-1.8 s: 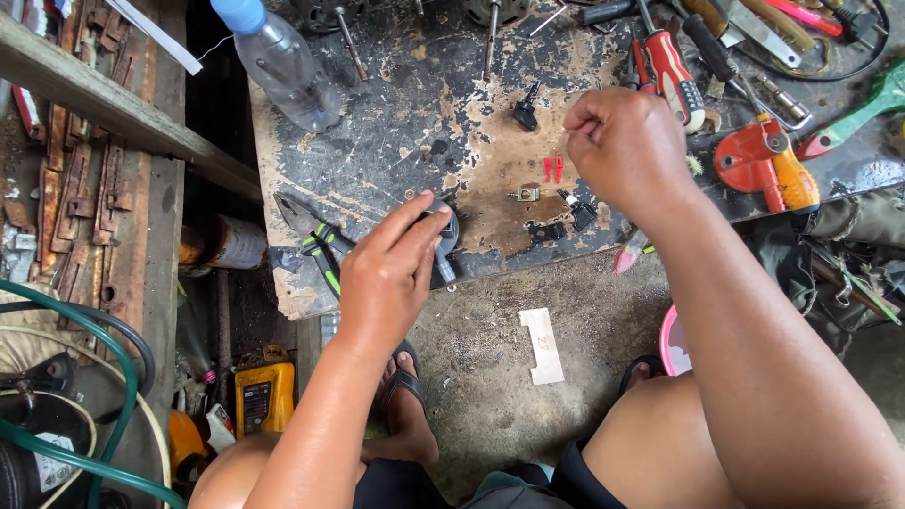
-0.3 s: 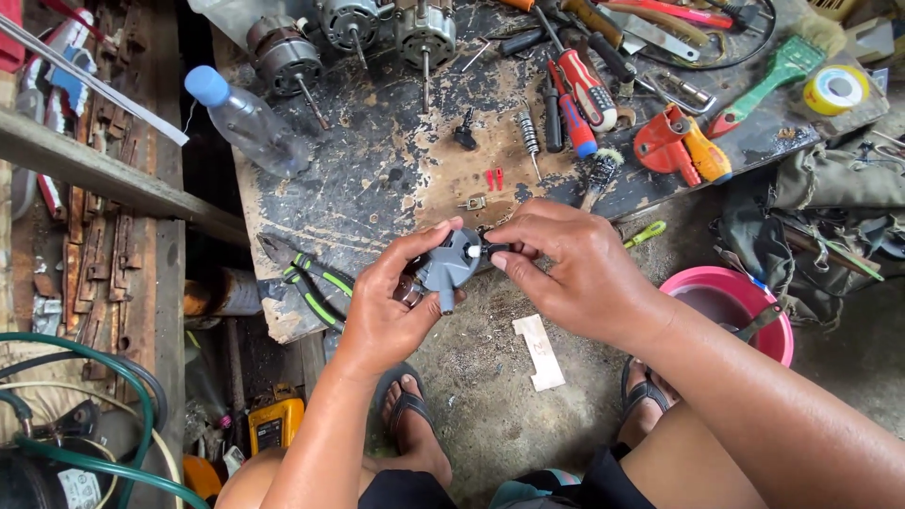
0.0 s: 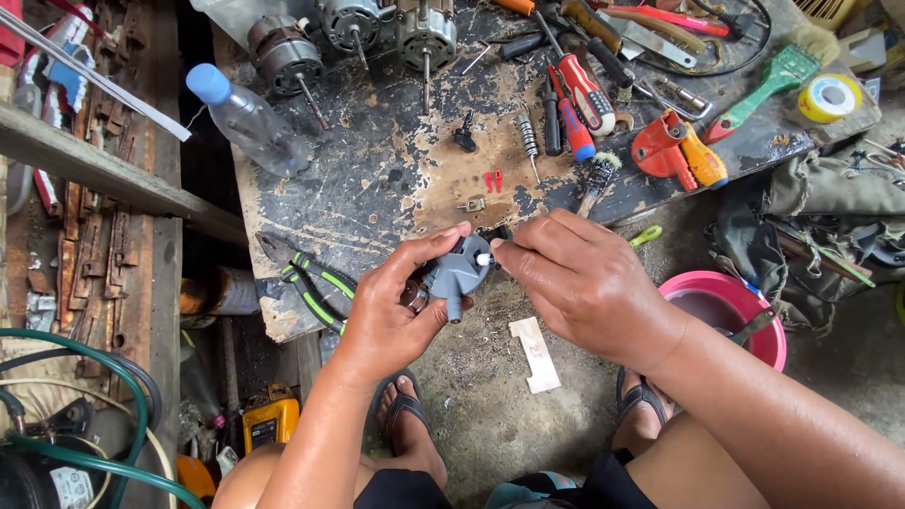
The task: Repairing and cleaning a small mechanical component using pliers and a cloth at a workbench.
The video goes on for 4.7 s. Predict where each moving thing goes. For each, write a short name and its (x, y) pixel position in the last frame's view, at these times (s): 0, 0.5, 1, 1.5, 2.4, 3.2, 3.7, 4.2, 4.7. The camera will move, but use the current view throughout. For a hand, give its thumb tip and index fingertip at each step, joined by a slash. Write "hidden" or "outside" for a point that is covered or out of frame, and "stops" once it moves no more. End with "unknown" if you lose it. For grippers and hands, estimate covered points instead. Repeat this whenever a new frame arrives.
gray gas regulator body: (455, 270) (472, 279) (493, 293) (509, 297) (511, 301) (510, 312) (518, 322) (517, 317) (505, 319)
small black valve stem with white tip: (489, 259) (513, 271) (529, 298) (545, 300) (558, 311) (544, 301) (556, 307) (542, 320) (521, 324)
left hand: (465, 300)/(452, 237) (465, 309)/(483, 253) (486, 319)/(502, 285) (499, 324)/(498, 284) (501, 322)/(514, 303) (532, 345)/(508, 295) (545, 358)/(507, 309) (548, 348)/(532, 281) (531, 342)/(508, 290)
right hand: (511, 256)/(494, 260) (520, 275)/(509, 269) (538, 306)/(531, 302) (549, 308)/(549, 299) (559, 318)/(562, 304) (561, 303)/(568, 282) (580, 302)/(584, 294) (566, 324)/(566, 317) (537, 328)/(546, 340)

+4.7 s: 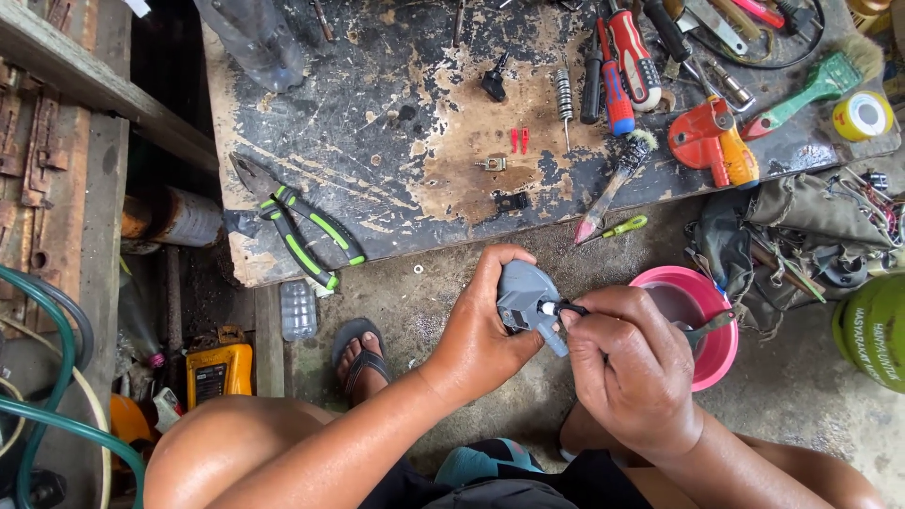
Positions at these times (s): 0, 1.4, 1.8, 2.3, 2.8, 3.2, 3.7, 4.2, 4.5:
gray gas regulator body: (525, 297) (514, 286) (521, 294) (532, 300) (544, 301) (538, 288) (537, 293) stops
small black valve stem with white tip: (560, 308) (567, 284) (564, 292) (564, 296) (575, 307) (575, 304) (563, 317) stops
left hand: (550, 325)/(534, 266) (539, 306)/(532, 252) (529, 280)/(539, 264) (518, 278)/(550, 263) (527, 287)/(559, 266) (532, 284)/(543, 255) (527, 291)/(551, 259) (526, 294)/(548, 263) (533, 297)/(549, 265)
right hand: (572, 314)/(582, 329) (581, 282)/(576, 271) (569, 299)/(582, 279) (575, 307)/(583, 310) (583, 314)/(591, 324) (583, 316)/(584, 316) (576, 334)/(582, 323) (563, 331)/(575, 321) (565, 327)/(571, 319)

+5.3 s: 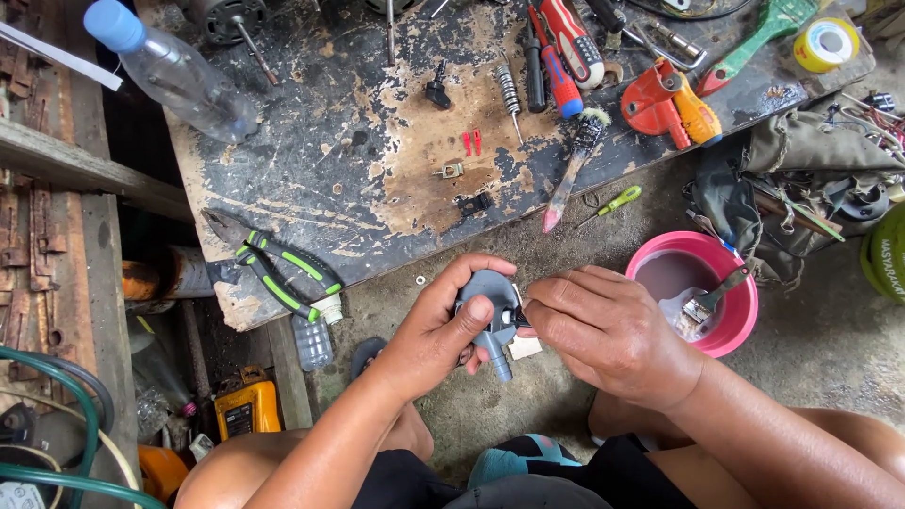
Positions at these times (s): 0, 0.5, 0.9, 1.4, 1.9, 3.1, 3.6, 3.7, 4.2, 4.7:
gray gas regulator body: (489, 304) (475, 296) (481, 294) (484, 289) (478, 291) (486, 295) (477, 298) (476, 299) (468, 303) (464, 302)
small black valve stem with white tip: (518, 315) (509, 305) (512, 301) (519, 296) (510, 298) (526, 301) (540, 290) (539, 291) (537, 291) (531, 291)
left hand: (488, 303)/(515, 275) (489, 305)/(488, 255) (502, 317)/(487, 255) (489, 295)/(491, 253) (480, 289)/(485, 255) (508, 323)/(493, 246) (496, 329)/(469, 249) (495, 328)/(464, 246) (487, 334)/(462, 240) (487, 339)/(459, 252)
right hand: (521, 331)/(528, 315) (516, 308)/(520, 324) (518, 300)/(521, 330) (517, 293)/(522, 315) (515, 299)/(518, 329) (530, 300)/(523, 319) (546, 285)/(533, 289) (544, 283)/(533, 286) (542, 284)/(532, 282) (531, 290)/(522, 279)

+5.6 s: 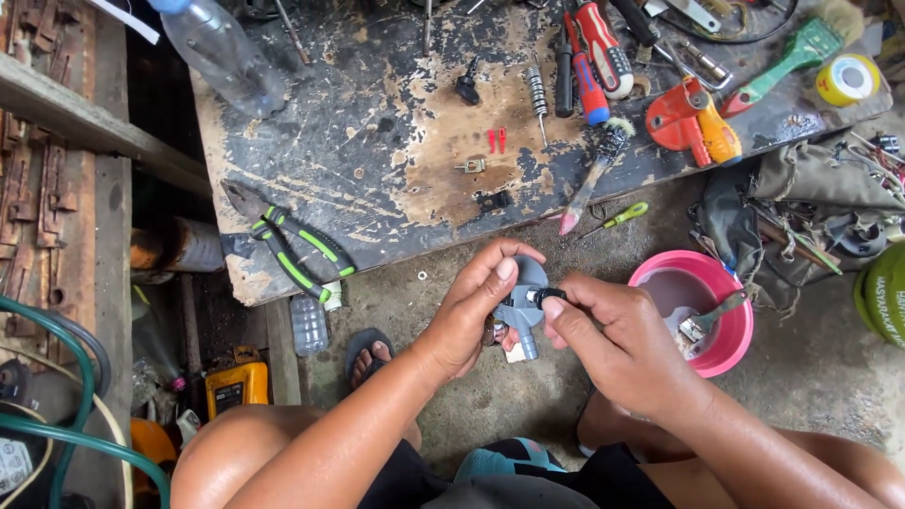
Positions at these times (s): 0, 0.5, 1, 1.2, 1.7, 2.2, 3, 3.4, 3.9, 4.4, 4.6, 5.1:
gray gas regulator body: (522, 298) (523, 293) (511, 309) (513, 296) (507, 296) (505, 283) (504, 282) (505, 289) (494, 283) (493, 289) stops
left hand: (515, 265)/(539, 262) (530, 274)/(540, 272) (517, 277)/(534, 281) (521, 275)/(530, 269) (511, 273)/(521, 270) (503, 266)/(511, 244) (513, 300)/(517, 232) (517, 314)/(510, 232) (508, 307)/(503, 223) (513, 313)/(517, 249) (512, 309)/(514, 249) (504, 292)/(517, 250)
right hand: (550, 304)/(555, 339) (554, 303)/(579, 323) (542, 304)/(549, 321) (541, 303)/(553, 323) (530, 301)/(549, 316) (537, 281)/(539, 322) (537, 275)/(534, 313) (536, 280)/(544, 311) (536, 273)/(536, 308) (526, 299)/(538, 304) (524, 299)/(535, 302) (534, 299)/(534, 293)

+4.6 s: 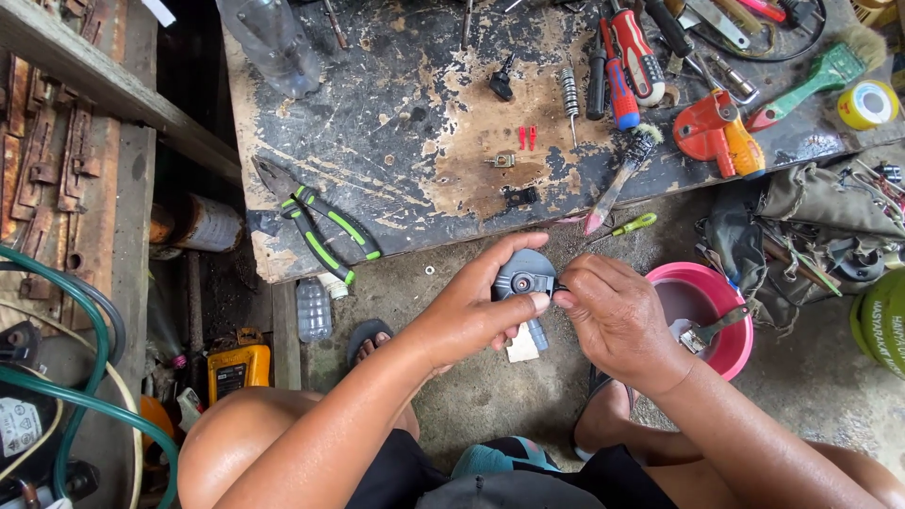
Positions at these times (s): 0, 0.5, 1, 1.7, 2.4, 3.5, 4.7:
gray gas regulator body: (525, 280) (526, 282) (536, 279) (539, 275) (543, 274) (532, 269) (542, 271)
small black valve stem with white tip: (557, 287) (563, 286) (568, 290) (566, 289) (569, 291) (573, 280) (580, 287)
left hand: (544, 300)/(545, 243) (537, 283)/(548, 244) (545, 292)/(553, 235) (540, 283)/(553, 231) (541, 288)/(556, 230) (535, 275)/(547, 222) (539, 281)/(552, 218)
right hand: (553, 292)/(561, 297) (562, 292)/(561, 288) (569, 284)/(575, 334) (567, 281)/(573, 322) (571, 276)/(575, 313) (575, 281)/(563, 279) (590, 257)/(572, 297)

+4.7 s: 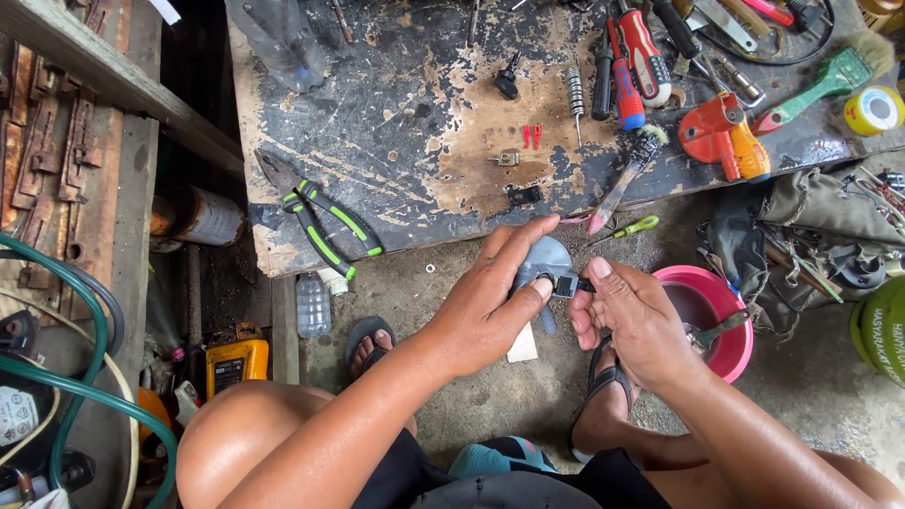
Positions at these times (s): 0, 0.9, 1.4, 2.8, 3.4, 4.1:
gray gas regulator body: (546, 269) (541, 272) (537, 283) (524, 274) (515, 279) (524, 283)
small black valve stem with white tip: (584, 286) (578, 282) (569, 292) (559, 288) (555, 295) (564, 300)
left hand: (543, 278)/(558, 216) (537, 281)/(547, 215) (533, 283)/(550, 244) (527, 284)/(531, 225) (529, 290)/(526, 233) (521, 275)/(538, 238)
right hand: (595, 256)/(575, 296) (573, 285)/(570, 305) (565, 295)/(568, 295) (548, 295)/(548, 273) (538, 305)/(535, 283) (547, 308)/(547, 286)

